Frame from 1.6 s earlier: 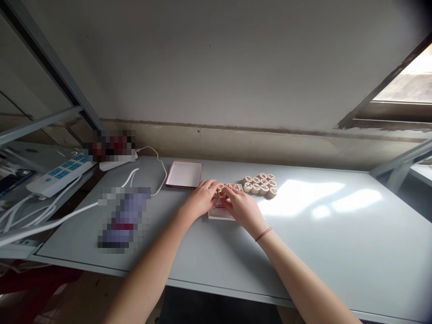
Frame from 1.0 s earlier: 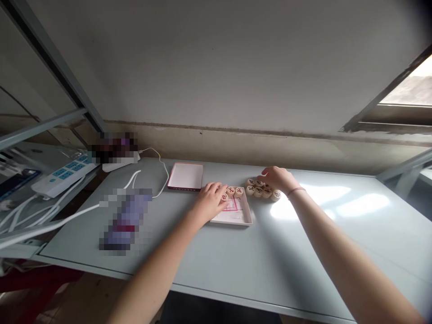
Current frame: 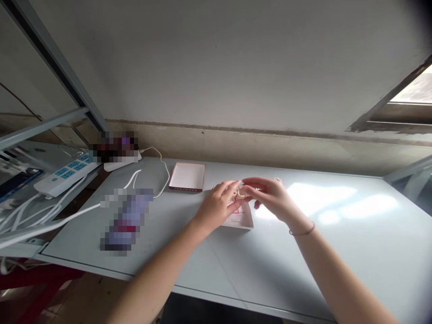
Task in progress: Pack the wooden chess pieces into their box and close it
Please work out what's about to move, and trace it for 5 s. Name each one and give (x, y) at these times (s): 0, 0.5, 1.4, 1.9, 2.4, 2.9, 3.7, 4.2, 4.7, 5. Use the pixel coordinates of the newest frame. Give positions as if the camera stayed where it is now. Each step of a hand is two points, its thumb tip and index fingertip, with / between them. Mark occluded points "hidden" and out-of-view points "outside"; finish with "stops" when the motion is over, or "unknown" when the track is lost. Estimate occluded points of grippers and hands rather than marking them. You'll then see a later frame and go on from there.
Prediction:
round wooden chess piece, red character: (241, 191) (247, 196) (236, 199) stops
round wooden chess piece, red character: (278, 181) (278, 181) (278, 181) (278, 181) (278, 181) (279, 181) (247, 197) (257, 194) (253, 199) (247, 206)
left hand: (244, 200)/(244, 183) (226, 190)/(231, 189) (231, 204)/(232, 191) (225, 201)/(232, 191) (227, 203)/(233, 192) (230, 205)/(233, 191) (247, 206)/(250, 196) (240, 212)/(242, 212) (244, 210)/(243, 212) (237, 207)/(237, 205)
right hand: (244, 187)/(241, 184) (249, 191)/(246, 191) (239, 205)/(234, 207) (237, 201)/(235, 204) (250, 192)/(249, 192) (271, 177)/(278, 183) (247, 202)/(246, 197) (256, 191)/(257, 190) (249, 203)/(249, 199) (245, 210)/(246, 210)

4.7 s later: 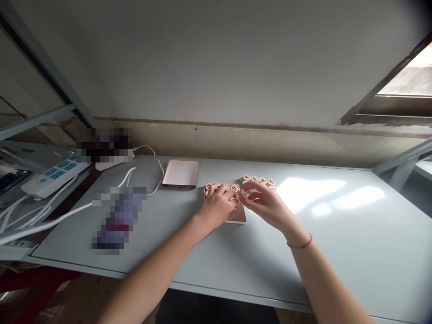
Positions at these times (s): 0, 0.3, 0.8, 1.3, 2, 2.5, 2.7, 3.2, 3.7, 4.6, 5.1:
round wooden chess piece, red character: (244, 193) (238, 201) (236, 199) (236, 196) stops
round wooden chess piece, black character: (246, 178) (246, 178) (246, 178) (246, 178) (245, 178) (244, 177) (229, 181) (237, 190) (233, 195) (211, 205) (210, 200)
left hand: (236, 205)/(235, 207) (229, 203)/(229, 200) (225, 201)/(228, 188) (225, 203)/(228, 188) (224, 205)/(226, 187) (219, 193)/(222, 182) (222, 188)/(224, 176) (212, 198)/(214, 197) (212, 208)/(217, 207) (203, 194)/(206, 198) (103, 222)/(108, 225)
right hand: (239, 198)/(240, 194) (237, 205)/(237, 205) (239, 204)/(235, 205) (239, 200)/(238, 202) (250, 179)/(249, 175) (244, 179)/(243, 179) (226, 178)/(227, 177) (236, 189)/(234, 189) (232, 192)/(230, 192) (217, 208)/(214, 208) (218, 207)/(212, 209)

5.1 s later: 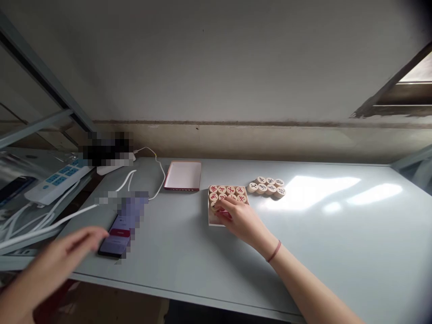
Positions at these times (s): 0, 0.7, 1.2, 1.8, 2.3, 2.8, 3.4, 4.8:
round wooden chess piece, black character: (261, 180) (261, 180) (261, 180) (261, 180) (266, 179) (255, 170) (244, 194) (223, 207)
left hand: (104, 232)/(109, 234) (105, 165)/(104, 153) (93, 179)/(94, 179) (197, 219)/(202, 216) (212, 210)/(215, 206) (226, 190)/(226, 185) (230, 207)/(233, 209) (217, 208)/(216, 209)
right hand: (224, 212)/(217, 213) (222, 212)/(217, 214) (222, 212)/(220, 214) (225, 213)/(222, 214) (261, 178)/(262, 175) (250, 172)/(254, 166) (242, 188)/(239, 190) (228, 210)/(227, 215)

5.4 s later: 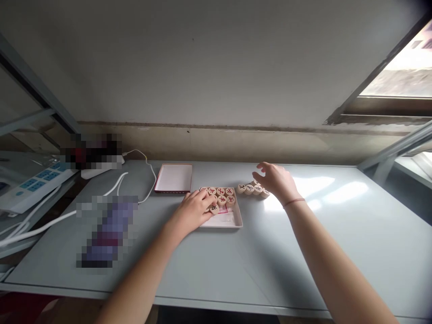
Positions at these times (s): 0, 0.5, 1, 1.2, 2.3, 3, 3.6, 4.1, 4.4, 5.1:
round wooden chess piece, black character: (257, 181) (257, 180) (231, 195) (229, 199) (234, 204) (223, 206) stops
round wooden chess piece, black character: (265, 184) (265, 184) (265, 184) (265, 184) (265, 184) (265, 184) (265, 184) (263, 183) (262, 183) (228, 196)
left hand: (214, 210)/(214, 207) (214, 213)/(216, 208) (229, 207)/(230, 189) (232, 209)/(235, 194) (221, 211)/(225, 206) (222, 217)/(223, 193) (220, 214)/(222, 207) (222, 215)/(225, 204) (223, 212)/(225, 203) (227, 201)/(232, 194)
right hand: (257, 175)/(257, 171) (252, 183)/(254, 179) (231, 194)/(228, 185) (229, 199)/(226, 194) (233, 206)/(228, 203) (229, 212)/(228, 216) (262, 181)/(268, 184) (262, 182)/(263, 187) (261, 181)/(262, 184) (231, 194)/(229, 200)

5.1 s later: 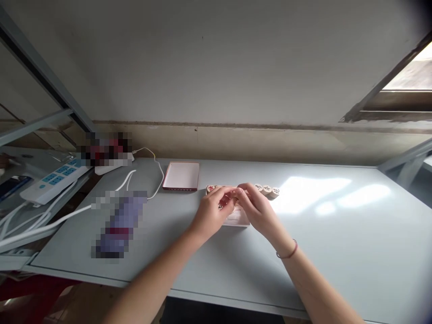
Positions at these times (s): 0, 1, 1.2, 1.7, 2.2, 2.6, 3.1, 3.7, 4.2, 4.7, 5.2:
round wooden chess piece, black character: (235, 193) (245, 207) (242, 208) stops
round wooden chess piece, black character: (249, 186) (249, 186) (249, 186) (249, 186) (248, 186) (227, 197) (237, 200) (226, 208) (213, 217) (212, 217) hidden
left hand: (234, 198)/(239, 191) (236, 204)/(238, 199) (229, 204)/(231, 193) (220, 196)/(223, 194) (211, 196)/(215, 197) (227, 209)/(231, 193) (216, 214)/(221, 213) (213, 225)/(220, 227) (202, 211)/(210, 213) (206, 209)/(211, 214) (218, 210)/(226, 214)
right hand: (238, 191)/(236, 197) (246, 205)/(243, 209) (242, 204)/(241, 210) (243, 211)/(245, 214) (250, 193)/(242, 189) (228, 203)/(226, 197) (233, 201)/(230, 198) (227, 211)/(226, 208) (218, 220)/(221, 220) (214, 224)/(209, 221) (254, 193)/(250, 186)

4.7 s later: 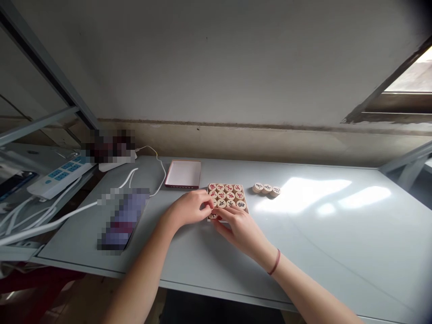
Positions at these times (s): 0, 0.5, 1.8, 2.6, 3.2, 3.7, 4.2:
round wooden chess piece, black character: (258, 186) (256, 189) (237, 197) (235, 207) (225, 211) stops
left hand: (207, 207)/(212, 212) (220, 207)/(227, 211) (226, 204)/(227, 201) (229, 225)/(229, 217) (228, 220)/(227, 205) (228, 218)/(226, 206) (235, 220)/(235, 213)
right hand: (215, 221)/(210, 218) (255, 192)/(251, 185) (235, 199)/(236, 195) (231, 210)/(230, 208) (227, 216)/(218, 213) (228, 216)/(225, 217) (264, 194)/(258, 189)

